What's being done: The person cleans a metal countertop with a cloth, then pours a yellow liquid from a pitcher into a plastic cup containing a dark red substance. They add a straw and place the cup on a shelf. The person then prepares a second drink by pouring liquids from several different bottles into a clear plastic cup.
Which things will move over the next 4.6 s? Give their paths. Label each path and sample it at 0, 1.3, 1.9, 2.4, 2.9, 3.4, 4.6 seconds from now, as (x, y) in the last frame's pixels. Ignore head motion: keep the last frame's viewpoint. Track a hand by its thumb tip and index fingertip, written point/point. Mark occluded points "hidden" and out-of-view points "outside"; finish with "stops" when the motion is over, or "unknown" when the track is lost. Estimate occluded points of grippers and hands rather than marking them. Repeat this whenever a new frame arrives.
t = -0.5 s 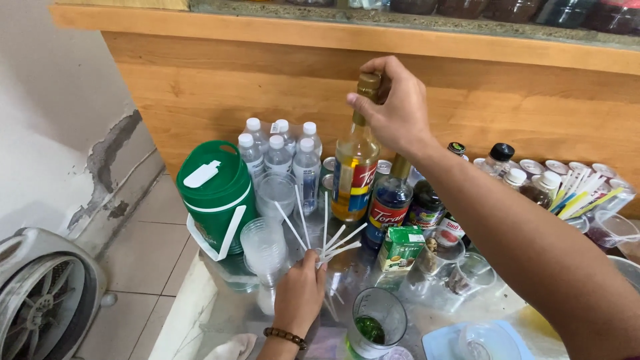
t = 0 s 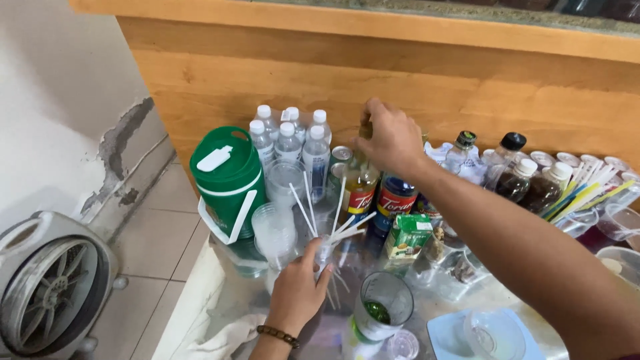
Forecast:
white cloth: (222, 338) outside outside stops
red cloth: hidden outside outside outside (325, 300) (302, 353) (302, 353)
clear shaker cup with green contents: (383, 306) (383, 306) (375, 301) (350, 270) (336, 231) (377, 255) (384, 295)
clear domed shaker lid: (492, 335) (492, 335) (492, 335) (492, 335) (492, 335) (492, 335) (397, 274)
left hand: (330, 267)/(321, 242) outside/(173, 351) (404, 330)/(364, 267) (374, 286)/(337, 216) (345, 232)/(318, 168) (401, 289)/(375, 222) (411, 319)/(384, 260)
right hand: (357, 139)/(366, 124) outside outside outside (303, 337)/(312, 301) (395, 356)/(386, 330) (386, 297)/(418, 254)

